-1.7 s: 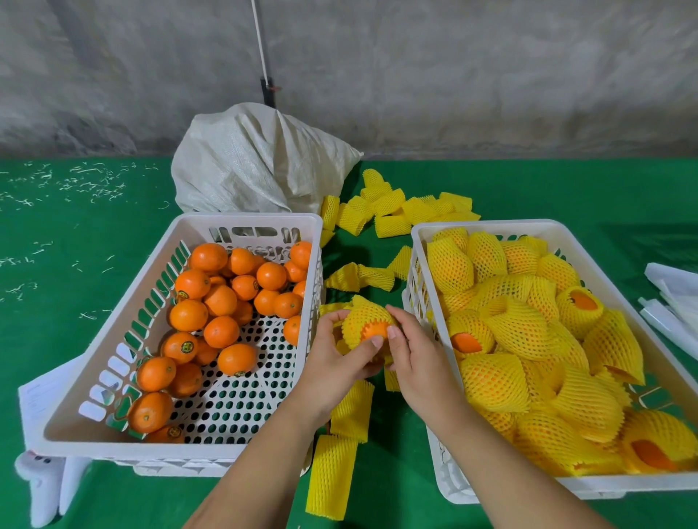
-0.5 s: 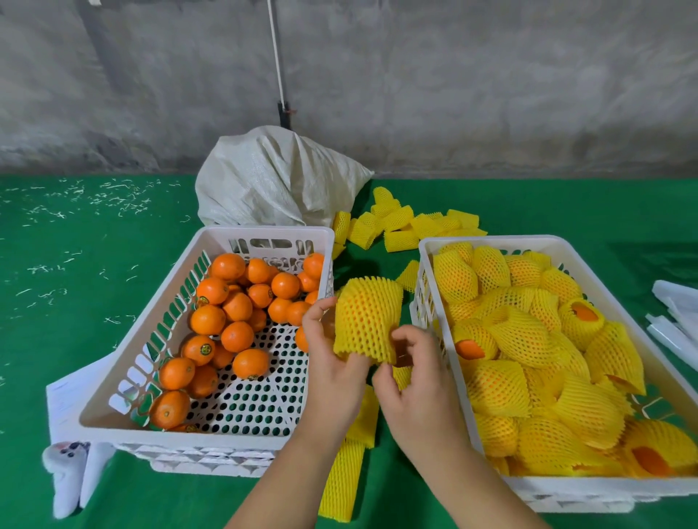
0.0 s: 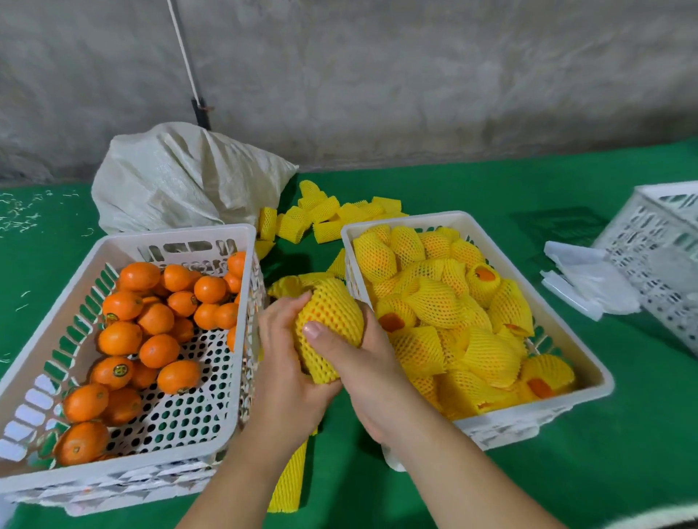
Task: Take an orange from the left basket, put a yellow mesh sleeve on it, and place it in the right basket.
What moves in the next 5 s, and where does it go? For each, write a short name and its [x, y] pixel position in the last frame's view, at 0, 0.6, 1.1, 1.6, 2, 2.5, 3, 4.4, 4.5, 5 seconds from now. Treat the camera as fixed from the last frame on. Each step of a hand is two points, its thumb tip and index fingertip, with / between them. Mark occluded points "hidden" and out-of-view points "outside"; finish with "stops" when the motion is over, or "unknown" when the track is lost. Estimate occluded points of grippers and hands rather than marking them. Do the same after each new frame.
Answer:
orange: [329, 329] [510, 325] [517, 327] stops
yellow mesh sleeve: [329, 327] [508, 318] [516, 324] stops
orange: [179, 376] [179, 376] [179, 376] [193, 346] [205, 318] [300, 355] [297, 342] [307, 337] [303, 336] [302, 331]
yellow mesh sleeve: [340, 358] [340, 358] [340, 358] [327, 338] [302, 334] [319, 323] [314, 315] [308, 326] [306, 322] [302, 321]
left hand: [353, 361]/[313, 294] [292, 355]/[292, 345] [228, 322]/[222, 314] [192, 404]/[191, 362] [232, 316]/[208, 306] [307, 357]/[310, 327] [317, 346]/[288, 307] [317, 326]/[309, 327] [318, 329]/[300, 324] [324, 341]/[302, 307]
right hand: [303, 328]/[325, 293] [490, 327]/[530, 301] [318, 364]/[322, 350] [328, 361]/[330, 357] [325, 313]/[313, 317] [319, 326]/[326, 324] [323, 328]/[320, 319] [336, 329]/[330, 320] [334, 328]/[328, 321] [330, 330]/[322, 299]

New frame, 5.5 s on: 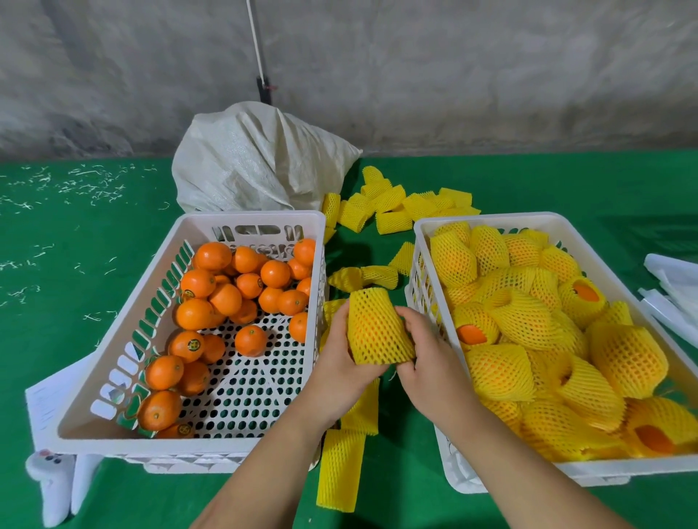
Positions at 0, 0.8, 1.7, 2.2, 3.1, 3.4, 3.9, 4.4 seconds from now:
orange: [380, 332] [580, 324] hidden hidden hidden hidden [530, 429] [530, 429]
yellow mesh sleeve: [378, 326] [575, 321] hidden hidden hidden hidden [531, 430] [531, 430]
orange: [251, 340] [251, 340] [251, 340] [276, 337] [353, 325] [374, 369] [369, 347] [377, 343]
yellow mesh sleeve: [363, 411] [363, 411] [363, 411] [371, 372] [382, 337] [388, 326] [389, 317] [402, 312]
left hand: [398, 357]/[366, 300] [369, 353]/[364, 317] [349, 349]/[350, 329] [278, 343]/[274, 311] [370, 333]/[360, 303] [388, 385]/[382, 344] [401, 365]/[369, 307] [400, 361]/[375, 315]
right hand: [396, 353]/[397, 307] [510, 336]/[578, 280] [423, 413]/[423, 369] [362, 424]/[359, 406] [388, 327]/[384, 326] [386, 341]/[386, 338] [397, 337]/[391, 324] [411, 338]/[407, 329]

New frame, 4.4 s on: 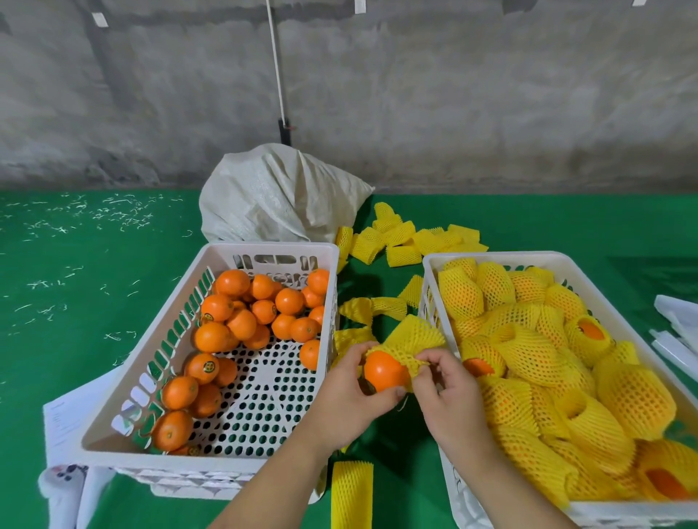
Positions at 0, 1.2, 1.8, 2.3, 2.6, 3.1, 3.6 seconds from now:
orange: [386, 371] [394, 376] [391, 364] [372, 358] [392, 367] [385, 366] [400, 373]
yellow mesh sleeve: [410, 341] [386, 354] [383, 350] [374, 344] [391, 358] [385, 360] [399, 369]
left hand: [408, 390]/[385, 344] [413, 381]/[391, 341] [403, 376]/[372, 331] [385, 365]/[365, 333] [407, 381]/[382, 336] [395, 388]/[366, 336] [405, 401]/[387, 342]
right hand: [419, 367]/[416, 358] [418, 356]/[407, 354] [418, 358]/[410, 343] [398, 372]/[403, 348] [418, 370]/[412, 353] [392, 383]/[399, 345] [409, 364]/[399, 349]

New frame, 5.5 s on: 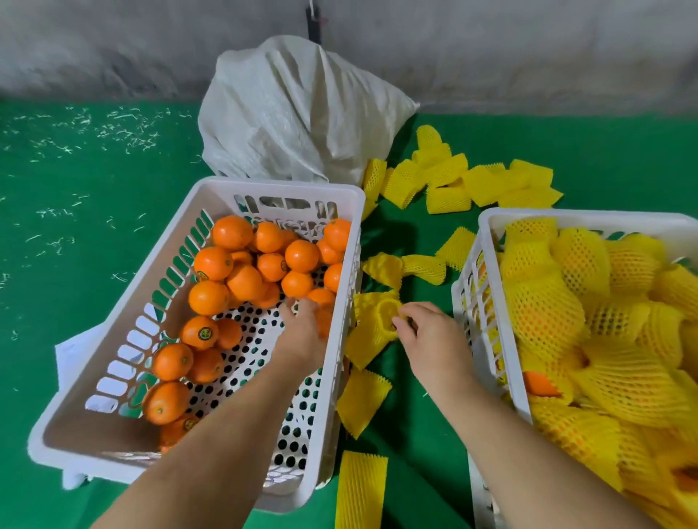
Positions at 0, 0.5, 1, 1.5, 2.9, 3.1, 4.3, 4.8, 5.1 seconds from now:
orange: [324, 320] [406, 400] [423, 433] [411, 413] [404, 397] [412, 394] outside outside outside
yellow mesh sleeve: [384, 316] [443, 366] [453, 369] [433, 357] [408, 364] [417, 367] outside outside outside
left hand: [330, 316]/[308, 298] [417, 413]/[409, 364] [436, 457]/[437, 394] [448, 444]/[413, 367] [423, 412]/[386, 349] [431, 424]/[393, 348] [586, 513]/[675, 442] [388, 404]/[393, 374] [391, 404]/[396, 382]
right hand: [396, 317]/[400, 308] [468, 355]/[463, 347] [447, 393]/[446, 386] [445, 392]/[440, 373] [450, 402]/[439, 379] [437, 408]/[449, 366] outside outside outside

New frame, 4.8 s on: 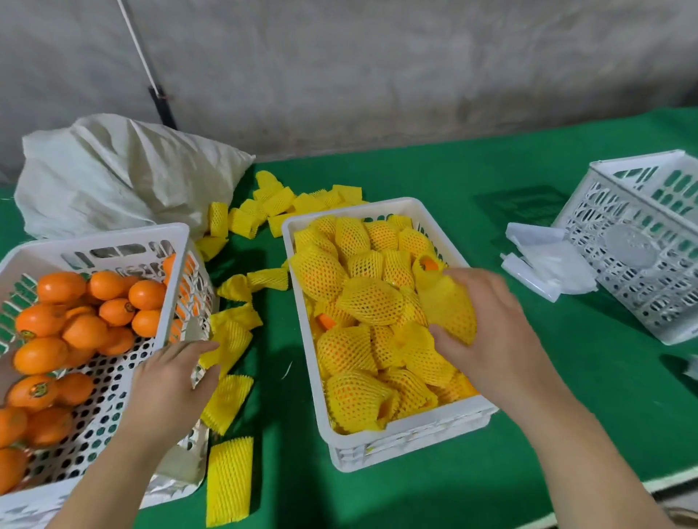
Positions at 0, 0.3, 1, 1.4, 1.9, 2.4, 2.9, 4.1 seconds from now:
orange: [449, 310] [449, 328] [448, 366] stops
yellow mesh sleeve: [446, 304] [445, 323] [444, 364] stops
orange: [172, 329] [172, 329] [172, 329] [172, 329] [172, 329] [119, 314] [187, 384] [115, 275]
yellow mesh sleeve: [229, 481] [229, 481] [229, 481] [223, 464] [223, 417] [224, 361] [238, 350] [125, 224]
left hand: [215, 375]/[217, 351] [219, 374]/[220, 356] [183, 363]/[194, 348] [153, 365]/[167, 338] [188, 353]/[170, 306] [146, 303]/[130, 294] [198, 404]/[218, 360] [161, 289]/[104, 229]
right hand: [431, 324]/[442, 274] [417, 388]/[425, 346] [217, 514]/[219, 497] [225, 498]/[228, 448] [225, 411]/[226, 405] [249, 357]/[232, 337] [230, 349]/[245, 345] [181, 257]/[159, 240]

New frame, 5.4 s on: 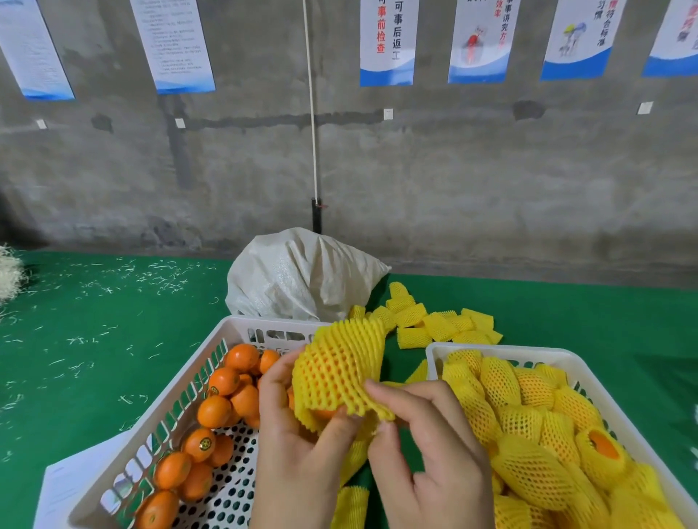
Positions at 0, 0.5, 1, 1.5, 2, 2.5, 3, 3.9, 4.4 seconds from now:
orange: [330, 382] [345, 380] [453, 436] [504, 411] [535, 396] [527, 388] stops
yellow mesh sleeve: [341, 369] [348, 377] [451, 438] [542, 380] [544, 387] [539, 392] stops
orange: [286, 405] [286, 405] [286, 405] [286, 405] [286, 405] [286, 405] [287, 405] [351, 452] [360, 474]
yellow mesh sleeve: [348, 454] [348, 454] [348, 454] [348, 454] [348, 454] [348, 454] [345, 440] [360, 418] [390, 439]
left hand: [372, 419]/[329, 364] [364, 422]/[321, 342] [405, 469]/[410, 457] [355, 467]/[352, 440] [355, 462]/[353, 443] [290, 443]/[273, 415] [292, 435]/[291, 395] [361, 455]/[362, 429] [380, 486]/[367, 444]
right hand: [384, 419]/[365, 382] [364, 441]/[384, 408] [444, 424]/[459, 394] [515, 395]/[535, 367] [521, 400]/[524, 388] outside [346, 435]/[343, 445] [375, 432]/[372, 435] [387, 468]/[391, 463]

